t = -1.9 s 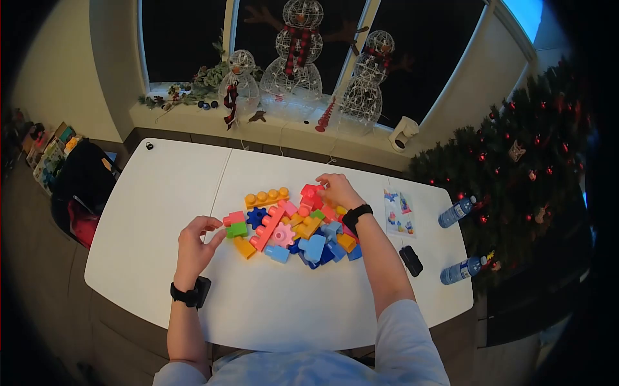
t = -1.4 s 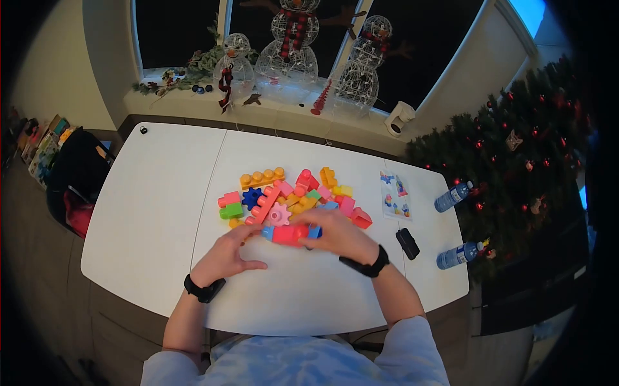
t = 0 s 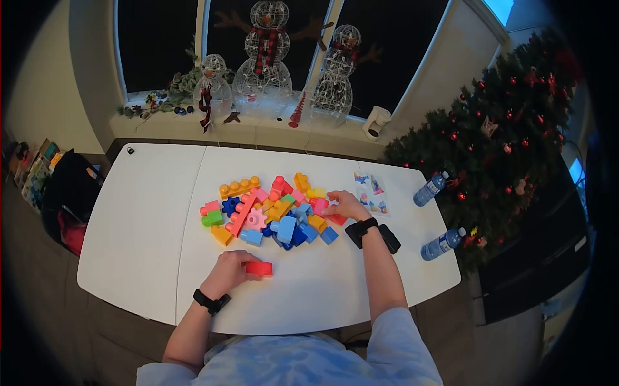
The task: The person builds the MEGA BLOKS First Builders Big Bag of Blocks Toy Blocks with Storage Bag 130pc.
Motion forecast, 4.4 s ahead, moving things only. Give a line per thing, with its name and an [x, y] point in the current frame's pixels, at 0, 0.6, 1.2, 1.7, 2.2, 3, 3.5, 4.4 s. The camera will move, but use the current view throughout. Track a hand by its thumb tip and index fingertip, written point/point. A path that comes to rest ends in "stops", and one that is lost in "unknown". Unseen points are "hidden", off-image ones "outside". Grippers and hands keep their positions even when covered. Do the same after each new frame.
red two-stud block: [332, 211] [322, 202] [294, 274] [298, 263] [282, 276] stops
red sloped block: [280, 187] [280, 187] [280, 187] [280, 187] [280, 187] [280, 187] [279, 177] [299, 277]
right hand: [322, 211]/[328, 193] [317, 209]/[328, 192] [292, 278]/[291, 261] [299, 274]/[295, 261] [295, 276]/[292, 269] [289, 188]/[289, 175] [281, 179]/[276, 166] [293, 283]/[289, 266]

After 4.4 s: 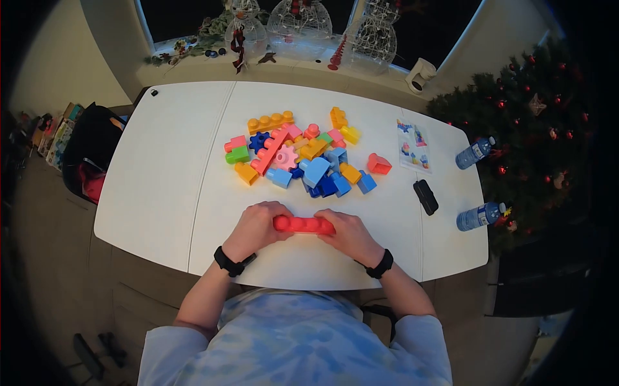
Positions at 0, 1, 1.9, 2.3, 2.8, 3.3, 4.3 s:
red sloped block: [281, 224] [274, 225] [279, 225] [280, 225] [270, 226] stops
red sloped block: [327, 228] [335, 229] [344, 227] [336, 229] [333, 227] [334, 228] hidden
long pink four-stud block: [270, 151] [281, 142] [311, 222] [308, 223] stops
long orange four-stud block: [271, 122] [271, 122] [271, 122] [271, 122] [271, 122] [266, 109] [304, 214]
left hand: [289, 232]/[288, 215] [272, 163]/[260, 157] [292, 229]/[302, 210] [293, 231]/[299, 211] [263, 130]/[262, 112] [251, 113]/[251, 104] [281, 237]/[290, 202]
right hand: [320, 233]/[318, 214] [340, 217]/[343, 193] [329, 232]/[331, 211] [327, 234]/[326, 215] [328, 235]/[324, 217] stops

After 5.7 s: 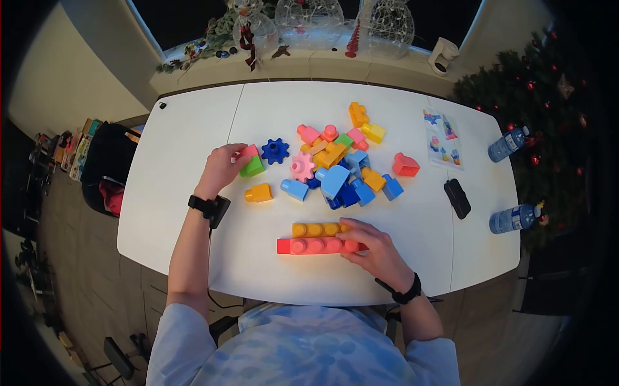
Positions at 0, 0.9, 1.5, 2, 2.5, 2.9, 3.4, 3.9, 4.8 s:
pink single-stud block: [248, 152] [289, 219] [298, 229] stops
pink single-stud block: [329, 133] [329, 133] [329, 133] [329, 133] [331, 133] [315, 224] stops
pink single-stud block: [308, 133] [308, 133] [308, 133] [308, 133] [308, 133] [308, 133] [308, 133] [307, 133] [334, 225]
left hand: [247, 157]/[244, 142] [285, 228]/[293, 206] [299, 252]/[301, 217] [302, 252]/[303, 217] [301, 253]/[302, 219] stops
right hand: [344, 254]/[340, 234] [344, 253]/[339, 232] [344, 252]/[339, 231] [367, 169]/[371, 149] [334, 128]/[334, 124] [317, 227]/[315, 213] [315, 229]/[310, 220] [299, 123]/[304, 109] [330, 230]/[329, 215]

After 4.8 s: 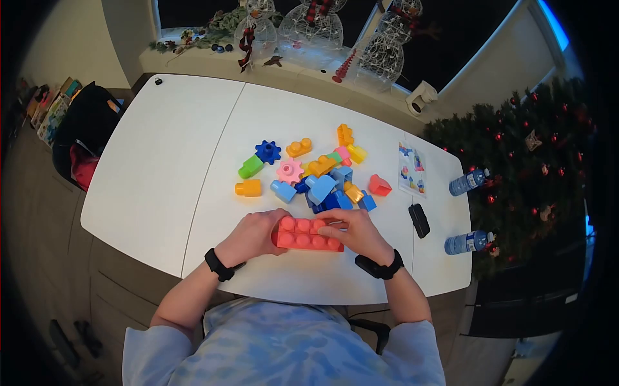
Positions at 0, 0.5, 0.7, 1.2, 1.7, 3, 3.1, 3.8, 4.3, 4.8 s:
long pink four-stud block: [309, 241] [309, 243] [309, 242] [309, 243] [309, 242] [309, 242] [309, 242] [286, 240] [285, 240] [314, 242]
pink single-stud block: [343, 154] [343, 154] [343, 154] [349, 151] [333, 225] [333, 230] [334, 229] hidden hidden [333, 229]
orange two-stud block: [345, 135] [345, 135] [345, 135] [345, 135] [345, 135] [344, 127] [341, 135] [304, 233] stops
right hand: [319, 229]/[319, 216] [321, 224]/[318, 215] [348, 160]/[347, 151] [348, 157]/[347, 139] [337, 231]/[332, 214] [340, 141]/[341, 114] [336, 149]/[333, 118] [301, 247]/[295, 210] [300, 247]/[297, 213] [328, 161]/[333, 143]

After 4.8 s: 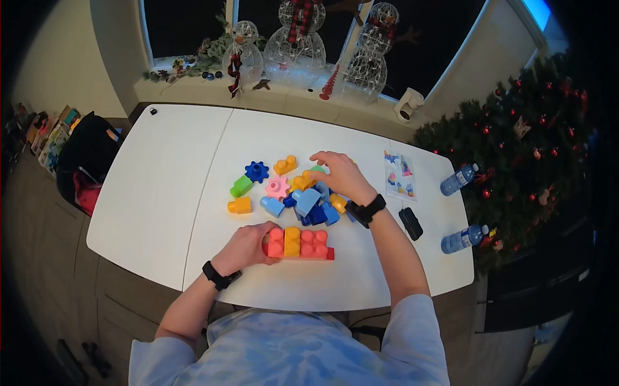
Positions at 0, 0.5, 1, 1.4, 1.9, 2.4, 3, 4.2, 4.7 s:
long pink four-stud block: [303, 251] [303, 252] [276, 251] stops
orange two-stud block: [304, 180] [307, 187] [307, 242] stops
orange single-stud block: [240, 206] [240, 206] [240, 206] [240, 206] [240, 206] [246, 213] [279, 230] stops
orange single-stud block: [339, 204] [339, 204] [339, 204] [339, 204] [339, 204] [339, 204] [339, 204] [345, 201] [327, 232]
left hand: [278, 258]/[278, 229] [277, 257]/[278, 229] [277, 257]/[278, 231] [277, 257]/[278, 229] [258, 245]/[264, 216] [246, 219]/[243, 202] [278, 239]/[280, 216] [279, 259]/[276, 227] [279, 256]/[274, 228]
right hand: [310, 173]/[314, 157] [307, 196]/[305, 168] [307, 256]/[306, 230] [306, 256]/[305, 231] [304, 256]/[307, 230] [305, 256]/[307, 226] [304, 256]/[306, 227] [347, 208]/[350, 188] [326, 239]/[328, 219]

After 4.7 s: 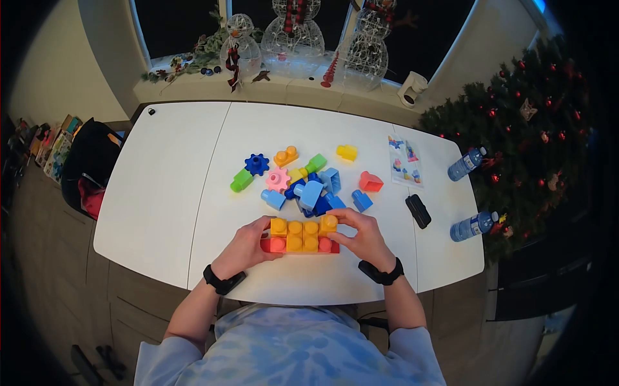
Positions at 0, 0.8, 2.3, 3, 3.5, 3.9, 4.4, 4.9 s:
red sloped block: [265, 245] [266, 245] hidden [247, 248] [213, 239] [227, 211] [239, 191] [239, 192]
red two-stud block: hidden hidden hidden hidden hidden [262, 219] [271, 198] [272, 198]
red sloped block: [335, 248] [335, 247] hidden [317, 254] [285, 242] [294, 211] [302, 191] [303, 191]
long pink four-stud block: [278, 245] [278, 245] hidden [258, 249] [225, 240] [238, 209] [248, 189] [248, 190]
orange two-stud block: [295, 236] [296, 236] hidden [276, 241] [239, 230] [251, 197] [260, 176] [260, 176]
orange two-stud block: [310, 236] [312, 235] hidden [293, 242] [256, 230] [267, 195] [275, 175] [275, 174]
orange two-stud block: [285, 156] [285, 156] [311, 226] hidden hidden hidden hidden hidden
orange single-stud block: [279, 227] [279, 227] hidden [259, 231] [222, 220] [235, 188] [245, 171] [245, 170]
orange single-stud block: [329, 224] [327, 227] hidden [310, 233] [273, 221] [282, 185] [289, 166] [289, 165]
green single-stud block: [242, 180] [242, 180] [242, 180] [241, 179] [283, 193] [319, 195] [332, 193] [332, 193]
dark blue gear block: [256, 164] [256, 164] [256, 164] [251, 171] [294, 164] [324, 165] [330, 166] [330, 166]
light pink gear block: [277, 179] [277, 179] [277, 179] [280, 185] [303, 186] [324, 187] [350, 188] [350, 188]
light blue single-stud block: [274, 199] [274, 199] [274, 199] [274, 199] [307, 208] [341, 216] stops
green single-stud block: [315, 163] [315, 163] [315, 163] [315, 163] [325, 157] [333, 150] stops
dark blue block: [321, 207] [321, 207] [321, 207] [321, 207] [328, 213] [353, 225] stops
right hand: [329, 231]/[330, 210] [324, 170]/[318, 148] [304, 230]/[305, 220] [242, 188]/[230, 162] [298, 210]/[267, 188] [337, 204]/[301, 189] [356, 233]/[359, 223] [356, 188]/[357, 179]

